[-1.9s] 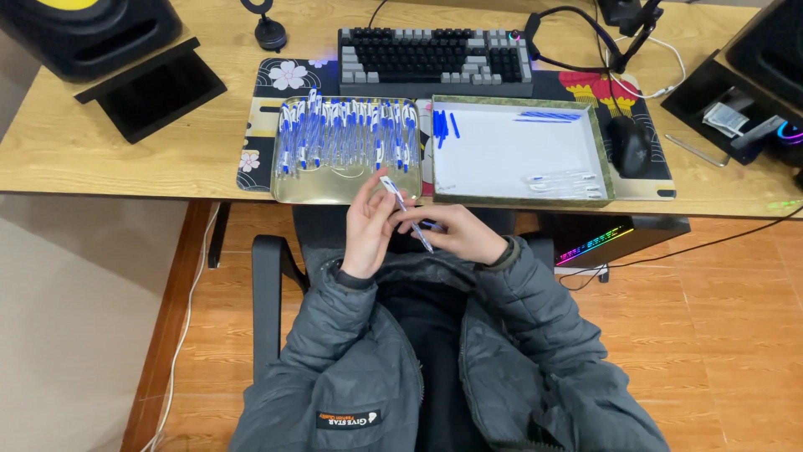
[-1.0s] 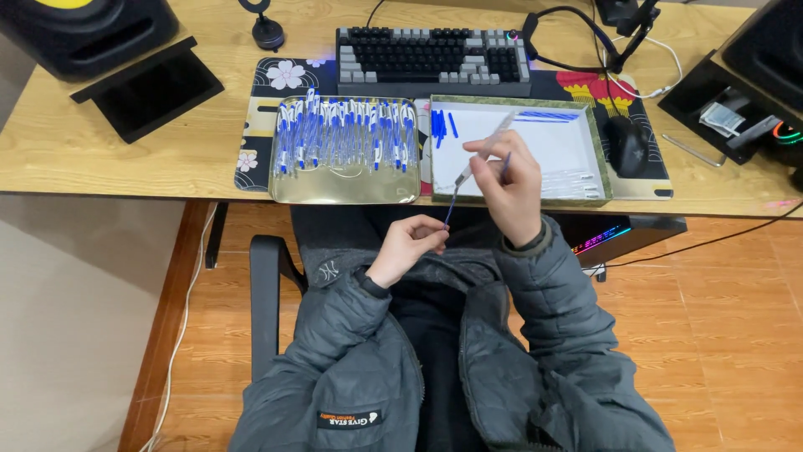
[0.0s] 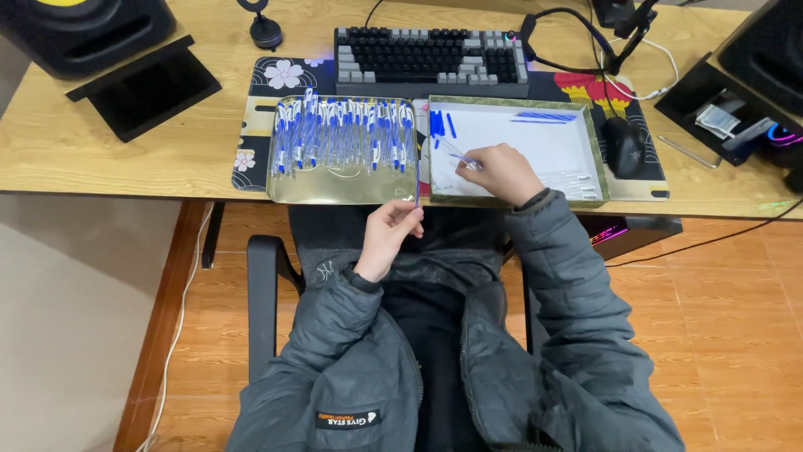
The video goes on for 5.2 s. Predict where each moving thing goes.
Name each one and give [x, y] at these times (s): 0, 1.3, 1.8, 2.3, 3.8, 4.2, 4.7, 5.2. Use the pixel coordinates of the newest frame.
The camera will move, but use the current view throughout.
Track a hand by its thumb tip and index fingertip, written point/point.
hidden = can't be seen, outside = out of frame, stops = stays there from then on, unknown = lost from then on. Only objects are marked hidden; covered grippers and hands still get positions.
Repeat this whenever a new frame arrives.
clear pen barrel with white clip: [462, 157] [540, 114] [552, 125] [557, 146] hidden [551, 167] stops
thin blue ink refill: [418, 191] [531, 119] [531, 120] [543, 120] hidden hidden hidden hidden
thin blue refill rod: [469, 162] [539, 129] [542, 125] [569, 135] [545, 178] [510, 209] [502, 214] [500, 203]
clear pen with white clip: hidden hidden hidden hidden hidden hidden [300, 133] [468, 223]
left hand: [420, 213]/[420, 207] [424, 213]/[437, 214] [425, 215]/[438, 216] [430, 218]/[443, 221] [343, 158]/[340, 147] [335, 153]/[333, 149] [319, 149]/[320, 132] [444, 240]/[455, 223]
right hand: [463, 168]/[463, 167] [543, 127]/[545, 119] [546, 132]/[552, 121] [558, 155]/[563, 145] [529, 181]/[520, 181] [497, 214]/[486, 218] [489, 218]/[477, 224] [479, 205]/[474, 200]

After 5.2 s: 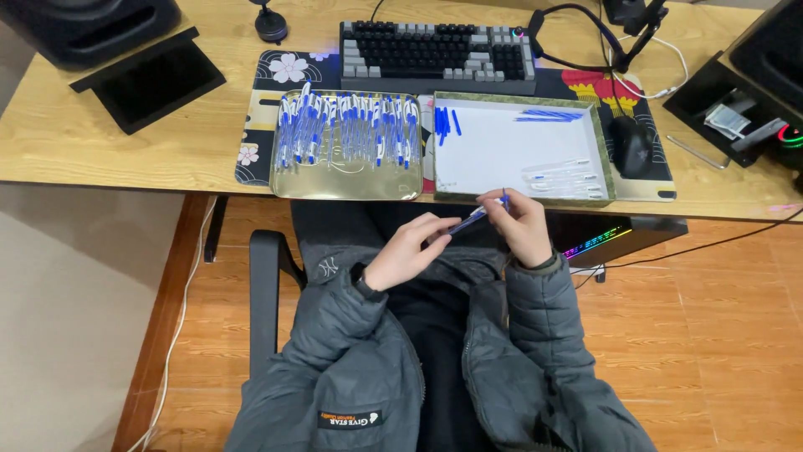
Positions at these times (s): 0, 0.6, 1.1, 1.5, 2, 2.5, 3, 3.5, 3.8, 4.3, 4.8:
thin blue refill rod: [504, 198] [473, 221] [471, 219] [470, 221] [468, 221] [466, 217] [467, 202] [477, 203] [478, 205] [457, 219] [469, 213]
clear pen with white clip: [472, 218] [440, 226] [440, 225] [439, 225] [441, 225] [441, 222] [441, 221] [426, 213] [416, 204] [421, 209] [428, 210]
blue pen plunger: [501, 201] [463, 216] [464, 215] [463, 216] [463, 217] [461, 211] [459, 206] [444, 195] [426, 183] [405, 177] [417, 198]
left hand: [447, 235]/[459, 218] [447, 230]/[450, 221] [441, 222]/[449, 224] [439, 220]/[447, 223] [435, 216]/[445, 214] [437, 219]/[448, 212] [443, 227]/[447, 215] [430, 212]/[435, 207] [414, 202]/[426, 203] [415, 200]/[417, 192] [430, 212]/[427, 202]
right hand: [484, 201]/[478, 196] [449, 222]/[444, 213] [450, 218]/[442, 213] [450, 221]/[442, 214] [450, 219]/[439, 209] [453, 217]/[442, 201] [457, 210]/[449, 195] [469, 200]/[456, 201] [463, 201]/[453, 197] [442, 212]/[433, 203] [449, 210]/[439, 207]

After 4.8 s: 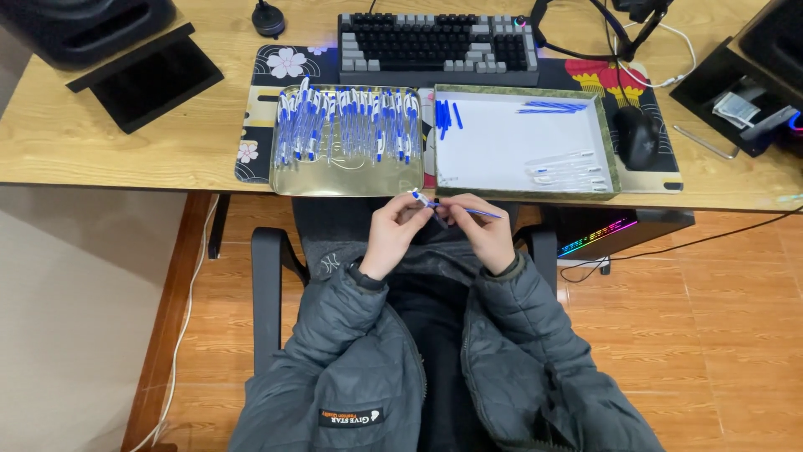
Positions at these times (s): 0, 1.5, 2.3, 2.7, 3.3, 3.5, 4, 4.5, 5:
thin blue refill rod: [469, 210] [478, 202] [483, 103] [452, 139] [443, 186] [455, 172] [482, 148] [459, 166] [561, 77]
clear pen with white clip: [428, 207] [438, 216] [443, 215] [425, 223] [407, 192] [422, 185] [457, 131] [455, 151] [557, 64]
blue pen plunger: [415, 196] [455, 199] [472, 124] stops
left hand: [430, 209]/[427, 198] [443, 222]/[440, 214] [444, 225]/[448, 212] [428, 211]/[430, 184] [381, 181]/[384, 174] [397, 186]/[400, 180] [436, 215]/[441, 207] [428, 207]/[432, 200] [430, 208]/[436, 204]
right hand: [449, 207]/[438, 204] [453, 201]/[447, 193] [470, 111]/[478, 114] [435, 138]/[434, 137] [431, 194]/[414, 193] [445, 174]/[418, 177] [449, 143]/[442, 134] [435, 172]/[434, 163] [540, 91]/[546, 97]

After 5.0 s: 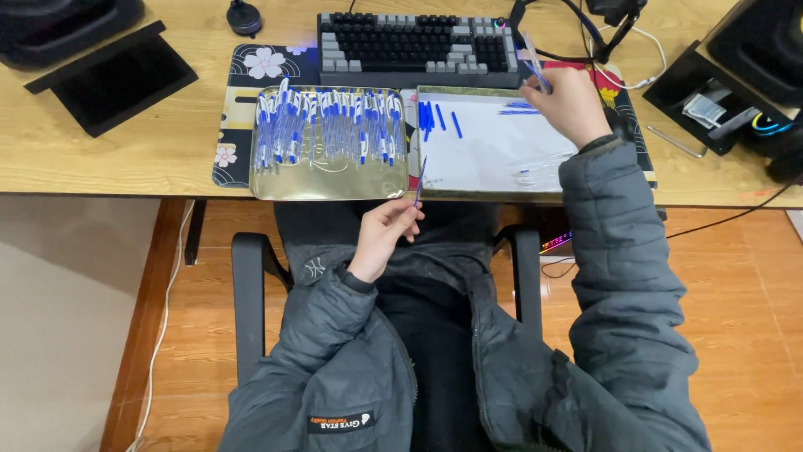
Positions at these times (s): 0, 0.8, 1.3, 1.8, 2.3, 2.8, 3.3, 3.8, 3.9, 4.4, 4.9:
thin blue refill rod: [541, 78] [441, 142] [430, 172] [535, 111] [538, 124] [567, 127] [567, 140] [568, 137] [568, 136] [567, 139] [566, 149]
clear pen with white clip: [536, 65] [441, 143] [425, 167] [536, 100] [534, 111] [549, 123] [548, 147] [547, 139] [547, 139] [545, 143] [539, 161]
thin blue ink refill: [419, 185] [410, 179] [410, 178] [525, 109] [524, 110] [524, 110] hidden hidden hidden hidden hidden
right hand: [520, 92]/[526, 98] [433, 152]/[442, 154] [411, 183]/[416, 182] [544, 116]/[547, 109] [537, 129]/[539, 116] [563, 136]/[562, 123] [559, 151]/[562, 148] [558, 145]/[560, 143] [558, 143]/[560, 142] [558, 146]/[558, 144] [555, 164]/[553, 158]

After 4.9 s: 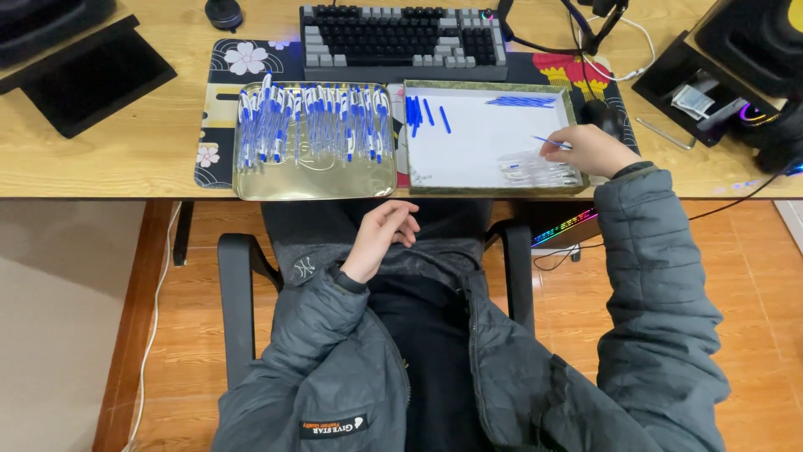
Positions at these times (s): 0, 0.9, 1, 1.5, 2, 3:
thin blue refill rod: [556, 143] [510, 149] [501, 152] [487, 188] [497, 193] [466, 191]
clear pen with blue plunger: hidden hidden [361, 123] [352, 127] [439, 196] [400, 194]
left hand: [405, 210]/[418, 209] [382, 161]/[381, 148] [381, 160]/[379, 148] [357, 149]/[358, 140] [396, 211]/[399, 198] [392, 203]/[407, 206]
right hand: [545, 158]/[543, 152] [497, 153]/[490, 160] [490, 159]/[483, 161] [473, 192]/[464, 193] [478, 185]/[465, 179] [462, 182]/[439, 179]

